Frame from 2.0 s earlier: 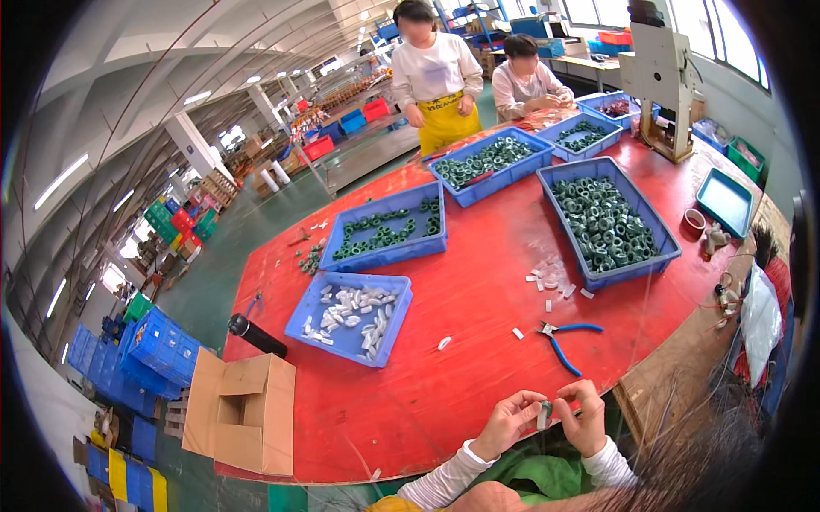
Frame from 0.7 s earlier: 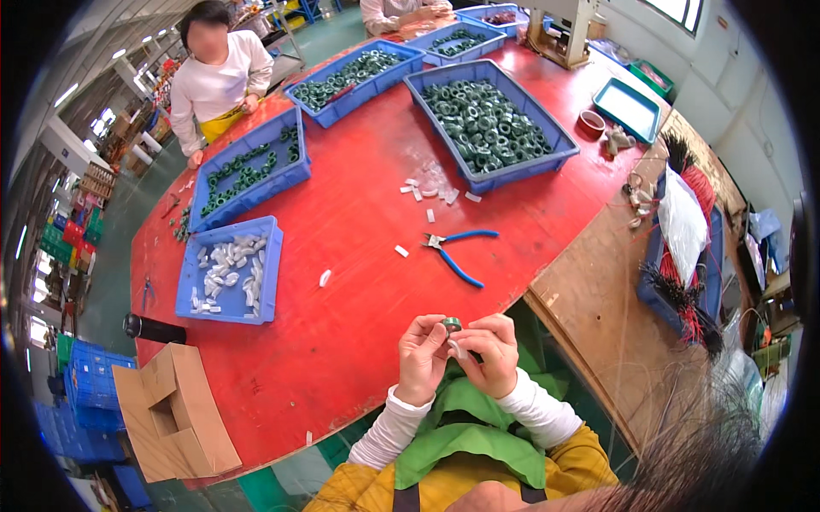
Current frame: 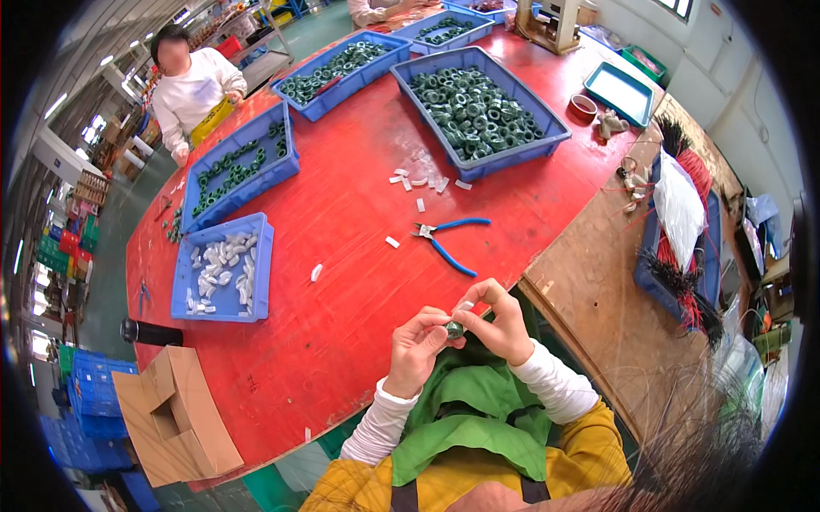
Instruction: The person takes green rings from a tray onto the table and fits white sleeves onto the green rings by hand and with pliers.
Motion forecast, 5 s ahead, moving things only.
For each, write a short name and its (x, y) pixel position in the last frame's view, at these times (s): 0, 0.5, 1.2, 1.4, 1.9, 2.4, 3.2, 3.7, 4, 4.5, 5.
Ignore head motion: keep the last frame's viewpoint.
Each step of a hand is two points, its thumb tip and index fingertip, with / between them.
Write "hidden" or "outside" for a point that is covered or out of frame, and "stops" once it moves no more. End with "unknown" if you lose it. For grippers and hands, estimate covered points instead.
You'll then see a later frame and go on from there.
blue-handled pliers: (441, 237) (441, 237) (441, 237) (441, 237) (441, 237) (441, 237) (441, 237) (441, 237) (441, 237) (428, 308) (414, 330)
green ring: (455, 329) (453, 330) (454, 324) (451, 327) (447, 321) (453, 334) (425, 319) (374, 312) (362, 312) (366, 306) (378, 302)
white sleeve: (463, 307) (454, 327) (448, 331) (448, 330) (455, 342) (465, 312) (434, 319) (398, 308) (388, 314) (392, 301) (406, 300)
left hand: (442, 328)/(450, 320) (440, 328)/(449, 320) (446, 330)/(451, 317) (444, 329)/(449, 317) (436, 323)/(439, 311) (444, 335)/(451, 324) (419, 322)/(427, 312) (374, 316)/(381, 309) (361, 315)/(366, 306) (360, 308)/(368, 307) (371, 304)/(380, 304)
right hand: (461, 314)/(470, 305) (464, 333)/(462, 321) (461, 329)/(463, 324) (463, 332)/(466, 315) (455, 347)/(462, 342) (467, 314)/(475, 307) (442, 327)/(442, 311) (422, 313)/(402, 281) (458, 266)/(463, 220) (454, 313)/(433, 320) (438, 335)/(420, 344)

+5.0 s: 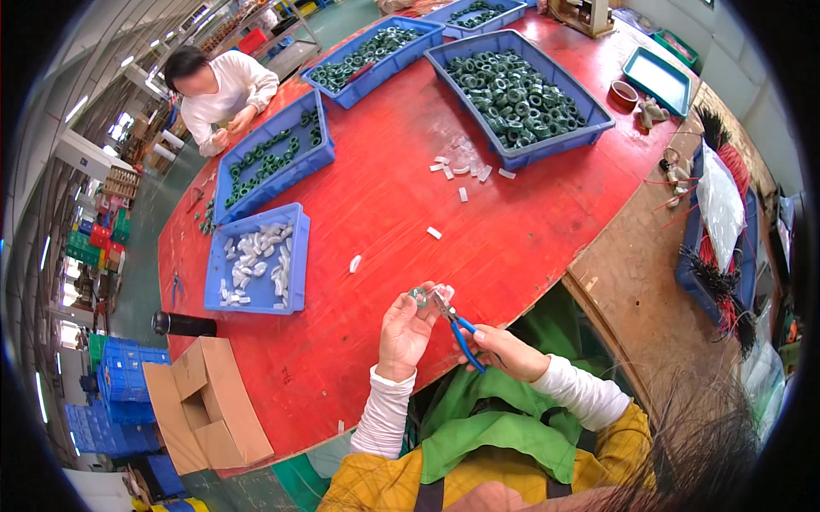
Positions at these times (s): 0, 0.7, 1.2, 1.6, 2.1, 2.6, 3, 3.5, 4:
blue-handled pliers: (455, 324) (459, 298) (496, 253) (502, 255) stops
green ring: (419, 296) (430, 287) (437, 286) (442, 291) (441, 291) (454, 302) (459, 303) (455, 304) (444, 303)
white sleeve: (447, 293) (456, 284) (463, 278) (463, 282) (462, 283) (460, 281) (471, 286) hidden hidden
left hand: (411, 297)/(421, 297) (424, 287)/(440, 281) (425, 289)/(442, 278) (431, 293)/(449, 286) (438, 297)/(446, 283) (463, 309)/(452, 291) (472, 313)/(460, 291) (464, 311)/(458, 293) (454, 312)/(444, 292)
right hand: (479, 330)/(460, 338) (475, 305)/(456, 316) (505, 272)/(518, 244) (456, 325)/(449, 308) (459, 313)/(455, 289) (472, 307)/(456, 303) (480, 301)/(464, 297) (467, 299)/(465, 296) (452, 300)/(440, 304)

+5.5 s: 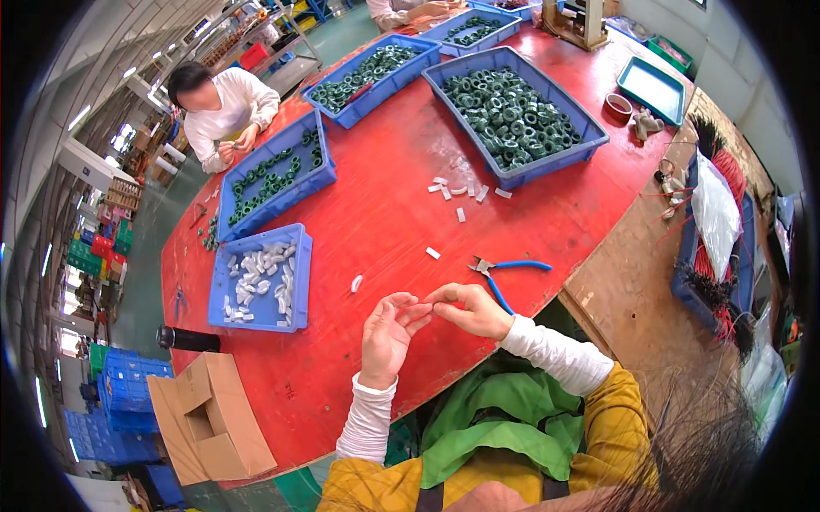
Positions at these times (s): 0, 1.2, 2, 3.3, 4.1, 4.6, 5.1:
handful of green rings: hidden hidden hidden (282, 198) (268, 199) (368, 282) (369, 278)
left hand: (385, 303)/(408, 297) (378, 248)/(368, 229) (290, 207)/(269, 208) (284, 209)/(283, 202) (268, 190)/(264, 180) (378, 290)/(378, 276) (390, 292)/(370, 264)
right hand: (441, 309)/(431, 300) (453, 300)/(462, 302) (464, 289)/(473, 292) (426, 303)/(436, 304) (431, 303)/(440, 302) (432, 298)/(442, 297) (434, 294)/(443, 291)

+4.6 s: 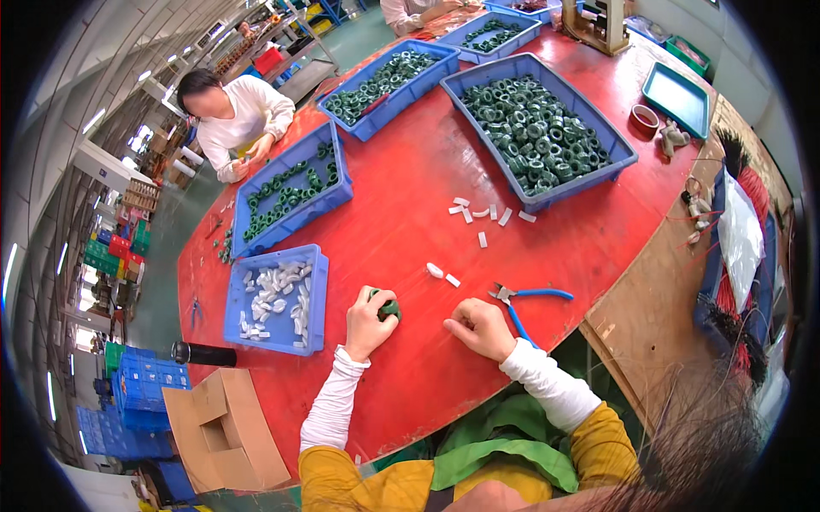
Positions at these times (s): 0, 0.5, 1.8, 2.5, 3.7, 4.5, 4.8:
white sleeve: hidden hidden hidden hidden hidden (518, 375) (514, 392)
green ring: hidden hidden (486, 367) (502, 383) (511, 387) (508, 384) (504, 392)
left hand: (395, 313)/(395, 299) (408, 314)/(387, 285) (489, 369)/(494, 355) (506, 380)/(512, 365) (509, 393)/(521, 372) (513, 387)/(509, 379) (507, 391)/(504, 384)
right hand: (451, 324)/(461, 324) (453, 320)/(463, 317) (510, 380)/(525, 375) (524, 390)/(527, 380) (522, 399)/(534, 383) (528, 378)/(526, 388) (523, 385)/(516, 390)

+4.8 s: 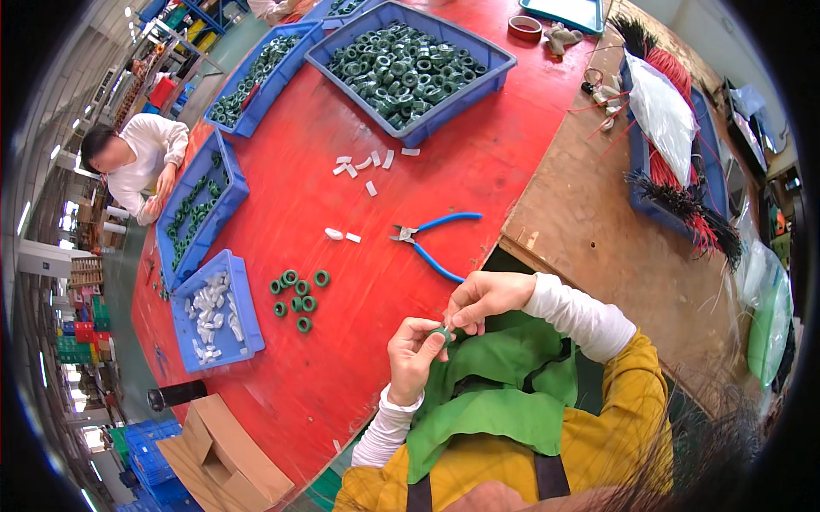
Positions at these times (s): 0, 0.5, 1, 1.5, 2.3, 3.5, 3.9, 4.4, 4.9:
white sleeve: (451, 333) (448, 326) (432, 321) (425, 323) (431, 315) (423, 308) (422, 307) (423, 309) (433, 287)
green ring: (441, 335) (426, 342) (431, 328) (423, 312) (422, 296) (418, 293) (415, 288) (413, 292) (423, 300)
left hand: (443, 333)/(439, 328) (418, 342)/(424, 332) (412, 328)/(421, 317) (413, 318)/(416, 304) (413, 304)/(415, 293) (414, 299)/(412, 293) (413, 296)/(409, 290) (407, 298)/(403, 291) (413, 306)/(417, 289)
right hand: (457, 323)/(455, 330) (453, 322)/(437, 309) (445, 322)/(430, 307) (446, 329)/(443, 313) (435, 319)/(441, 313) (439, 317)/(438, 315) (437, 315)/(439, 313) (441, 320)/(430, 315) (439, 292)/(444, 283)

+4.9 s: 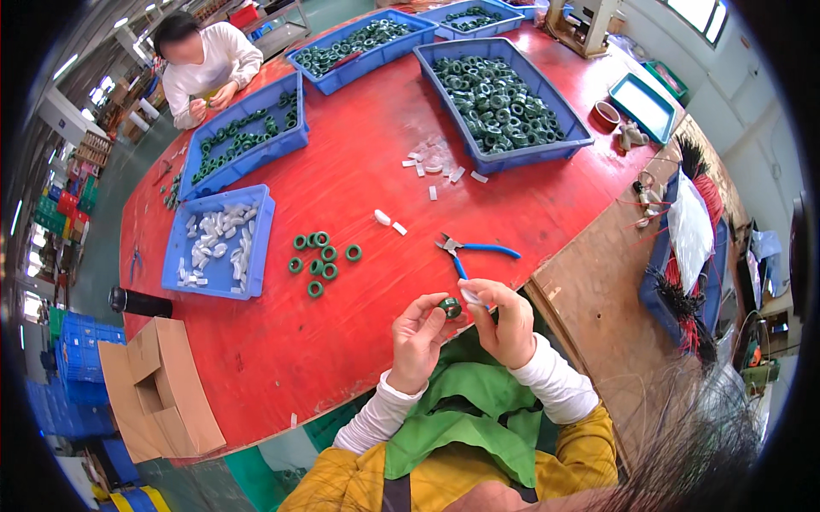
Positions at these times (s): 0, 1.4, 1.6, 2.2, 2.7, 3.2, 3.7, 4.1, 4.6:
white sleeve: (471, 297) (454, 327) (453, 331) (466, 338) (486, 317) (470, 311) (460, 318) (452, 321) hidden
green ring: (450, 307) (458, 316) (454, 316) (453, 309) (459, 317) (459, 328) (461, 329) (450, 325) hidden
left hand: (439, 310)/(448, 296) (445, 320)/(455, 305) (441, 318)/(453, 305) (438, 308)/(446, 301) (449, 317)/(454, 307) (450, 328)/(459, 319) (448, 325)/(457, 319) (439, 320)/(452, 309) (457, 299)/(464, 290)
right hand: (473, 304)/(486, 297) (469, 322)/(468, 302) (470, 323)/(471, 302) (472, 336)/(483, 335) (486, 315)/(498, 315) (473, 311)/(480, 305) (471, 326)/(465, 310) (462, 328)/(464, 319) (462, 333)/(469, 315)

